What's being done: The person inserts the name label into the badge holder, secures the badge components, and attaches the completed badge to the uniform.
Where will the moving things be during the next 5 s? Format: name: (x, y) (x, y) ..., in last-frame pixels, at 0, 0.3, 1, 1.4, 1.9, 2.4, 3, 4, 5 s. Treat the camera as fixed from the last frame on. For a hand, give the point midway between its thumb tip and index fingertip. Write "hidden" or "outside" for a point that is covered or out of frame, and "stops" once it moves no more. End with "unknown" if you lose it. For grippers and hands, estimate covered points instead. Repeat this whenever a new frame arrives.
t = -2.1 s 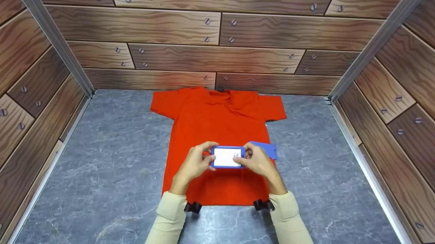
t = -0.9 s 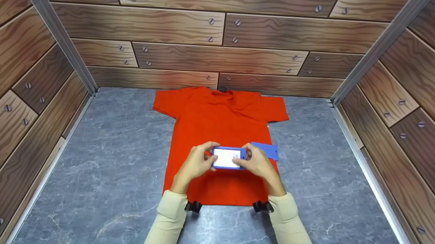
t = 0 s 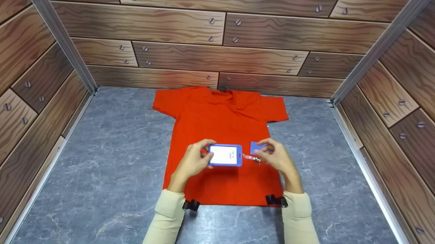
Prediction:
right hand: (261, 152) (272, 152) (274, 155) (275, 156) (276, 159) (278, 159) (279, 159) (277, 156) (270, 153)

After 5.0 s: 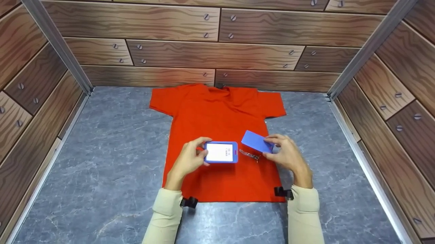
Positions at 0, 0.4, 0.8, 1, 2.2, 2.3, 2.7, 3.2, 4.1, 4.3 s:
blue badge back cover: (258, 142) (255, 142) (248, 145) (246, 146) (244, 149) stops
right hand: (269, 149) (267, 149) (260, 151) (258, 152) (256, 154) stops

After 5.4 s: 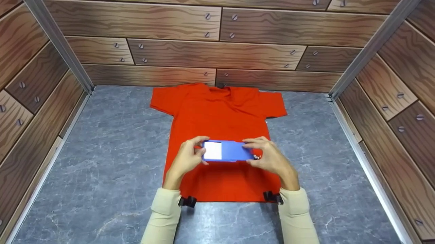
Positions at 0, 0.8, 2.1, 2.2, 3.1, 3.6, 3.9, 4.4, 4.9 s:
blue badge holder with white name label: (217, 151) (218, 150) (220, 152) (220, 151) (223, 153) (225, 154) (225, 158) (224, 162) (223, 162)
blue badge back cover: (238, 151) (237, 150) (232, 152) (232, 152) (230, 153) (228, 155) (227, 158) (225, 162) (224, 162)
left hand: (216, 147) (216, 147) (220, 149) (220, 149) (221, 149) (222, 151) (222, 155) (223, 159) (223, 160)
right hand: (250, 156) (256, 145) (249, 150) (250, 150) (246, 151) (245, 153) (244, 155) (242, 159) (242, 160)

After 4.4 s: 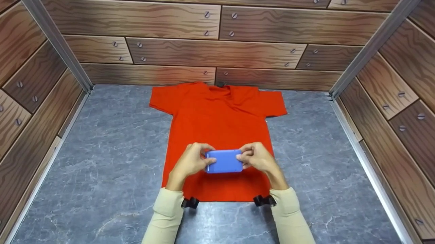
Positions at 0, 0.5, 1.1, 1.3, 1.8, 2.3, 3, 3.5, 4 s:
blue badge holder with white name label: (224, 161) (223, 162) (223, 163) (222, 163) (222, 166) (221, 171) (218, 169) stops
blue badge back cover: (225, 161) (223, 162) (223, 163) (222, 163) (222, 166) (221, 171) (218, 169) stops
left hand: (223, 159) (222, 160) (222, 160) (222, 160) (223, 165) (229, 166) (227, 164) stops
right hand: (242, 158) (242, 159) (241, 160) (241, 161) (240, 163) (235, 164) stops

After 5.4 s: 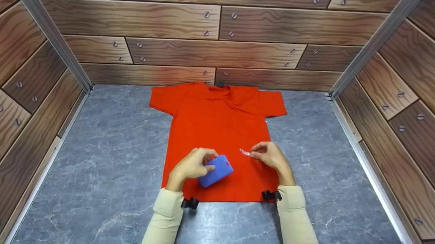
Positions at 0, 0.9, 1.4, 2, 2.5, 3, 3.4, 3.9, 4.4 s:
metal badge clip with clear strap: (249, 154) (247, 158) (246, 159) (245, 158) (247, 158) (245, 160) (243, 161) (241, 162) (239, 164)
right hand: (257, 155) (256, 162) (254, 163) (253, 161) (255, 161) (252, 162) (251, 163) (249, 165) (246, 165)

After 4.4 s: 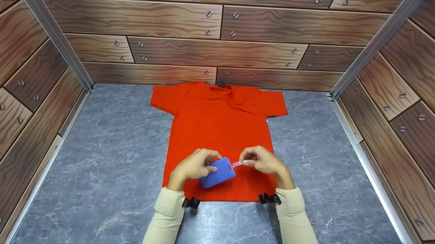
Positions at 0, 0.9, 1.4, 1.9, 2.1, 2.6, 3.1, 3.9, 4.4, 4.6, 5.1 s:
blue badge holder with white name label: (218, 173) (218, 174) (218, 175) (218, 174) (218, 174) (220, 172) (230, 171) (226, 164) (223, 167) (224, 167) (222, 173)
blue badge back cover: (218, 173) (218, 174) (218, 175) (218, 174) (218, 174) (220, 172) (230, 171) (226, 164) (223, 167) (224, 167) (222, 173)
metal badge clip with clear strap: (240, 163) (239, 165) (236, 168) (235, 168) (235, 168) (235, 167) (233, 167) (232, 159) (230, 161) (231, 161) (230, 164)
left hand: (226, 168) (227, 170) (227, 170) (226, 170) (226, 170) (226, 170) (228, 166) (228, 155) (231, 158) (231, 158) (233, 162)

